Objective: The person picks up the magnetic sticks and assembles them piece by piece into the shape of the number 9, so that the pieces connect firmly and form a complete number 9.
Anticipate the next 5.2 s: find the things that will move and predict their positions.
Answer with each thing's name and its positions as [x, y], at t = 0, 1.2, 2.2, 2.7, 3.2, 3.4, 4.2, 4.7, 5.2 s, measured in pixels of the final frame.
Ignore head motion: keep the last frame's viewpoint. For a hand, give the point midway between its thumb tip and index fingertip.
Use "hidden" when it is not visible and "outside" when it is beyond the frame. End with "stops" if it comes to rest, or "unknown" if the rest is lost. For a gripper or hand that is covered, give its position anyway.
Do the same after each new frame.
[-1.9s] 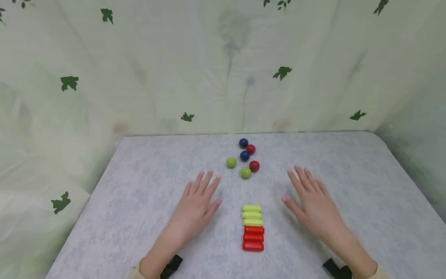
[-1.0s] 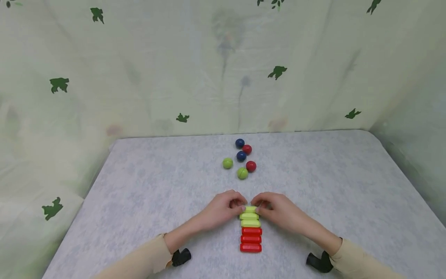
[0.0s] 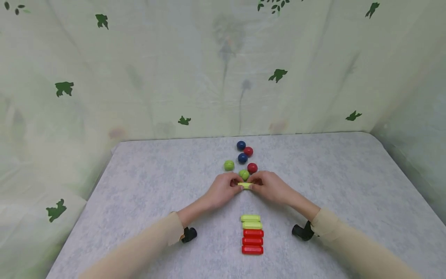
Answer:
light green magnetic stick: [251, 219] [251, 219] [251, 219] [251, 219] [251, 219] [251, 219] [252, 218] [236, 195] [232, 191]
green magnetic ball: [229, 166] [229, 166] [228, 165] [233, 176] stops
red magnetic ball: [252, 168] [260, 170] [260, 178] stops
left hand: [237, 186] [237, 180] [223, 165] [227, 177] [227, 177] [226, 175] [248, 218] [230, 191] [225, 186]
right hand: [241, 187] [251, 171] [250, 180] stops

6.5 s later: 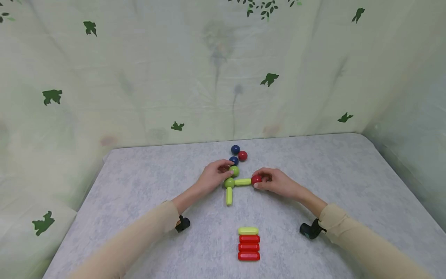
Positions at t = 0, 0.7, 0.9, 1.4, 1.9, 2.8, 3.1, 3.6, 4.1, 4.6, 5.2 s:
light green magnetic stick: [248, 231] [248, 231] [248, 231] [248, 231] [248, 231] [248, 231] [248, 231] [247, 230] [249, 214] [244, 208] [244, 208]
green magnetic ball: [234, 170] [218, 168] [214, 178] [221, 211] [228, 209] stops
left hand: [227, 168] [212, 167] [208, 176] [215, 208] [222, 207] stops
right hand: [247, 182] [247, 182] [247, 181] [247, 181] [247, 181] [254, 180] [255, 198] [240, 231] [242, 215] [241, 208] [242, 235]

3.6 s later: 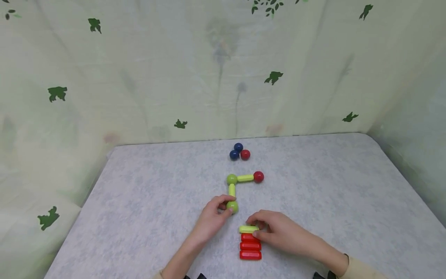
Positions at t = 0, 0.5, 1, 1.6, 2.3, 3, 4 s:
light green magnetic stick: [249, 229] [251, 213] [247, 207] stops
red magnetic stick: [251, 238] [251, 238] [251, 238] [251, 238] [260, 221] [262, 190] [260, 190]
right hand: [242, 230] [244, 214] [243, 207] [244, 234] [250, 222] [255, 187] [263, 174]

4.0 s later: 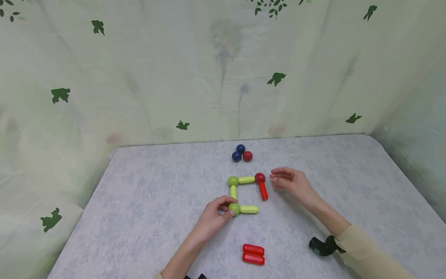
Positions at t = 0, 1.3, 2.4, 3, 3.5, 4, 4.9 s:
red magnetic ball: [247, 156] [250, 156] [270, 194] [265, 211] stops
right hand: [265, 176] [242, 156] [262, 195] [257, 213] [256, 193] stops

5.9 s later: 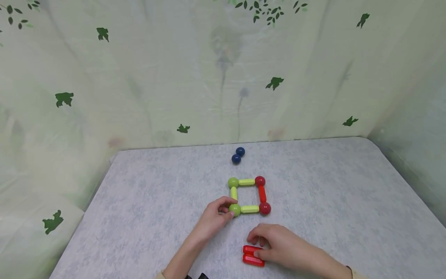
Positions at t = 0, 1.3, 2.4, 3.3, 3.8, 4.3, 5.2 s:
red magnetic stick: [254, 251] [268, 224] stops
dark blue magnetic ball: [240, 152] [240, 152] [240, 152] [242, 150] [253, 153] [267, 171] [276, 241]
right hand: [244, 249] [263, 220] [253, 153] [234, 153] [244, 154] [259, 173] [267, 243]

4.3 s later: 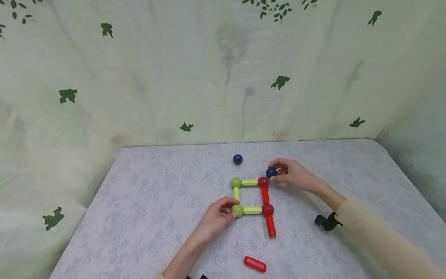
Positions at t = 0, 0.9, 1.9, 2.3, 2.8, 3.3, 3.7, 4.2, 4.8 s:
red magnetic stick: [255, 264] [255, 264] [255, 264] [255, 264] [253, 249] [257, 246] stops
dark blue magnetic ball: [271, 173] [280, 246] [275, 246] stops
left hand: [232, 208] [232, 208] [231, 208] [240, 234] [250, 254] [253, 248] [233, 218] [218, 179] [232, 157]
right hand: [263, 173] [270, 246] [264, 244] stops

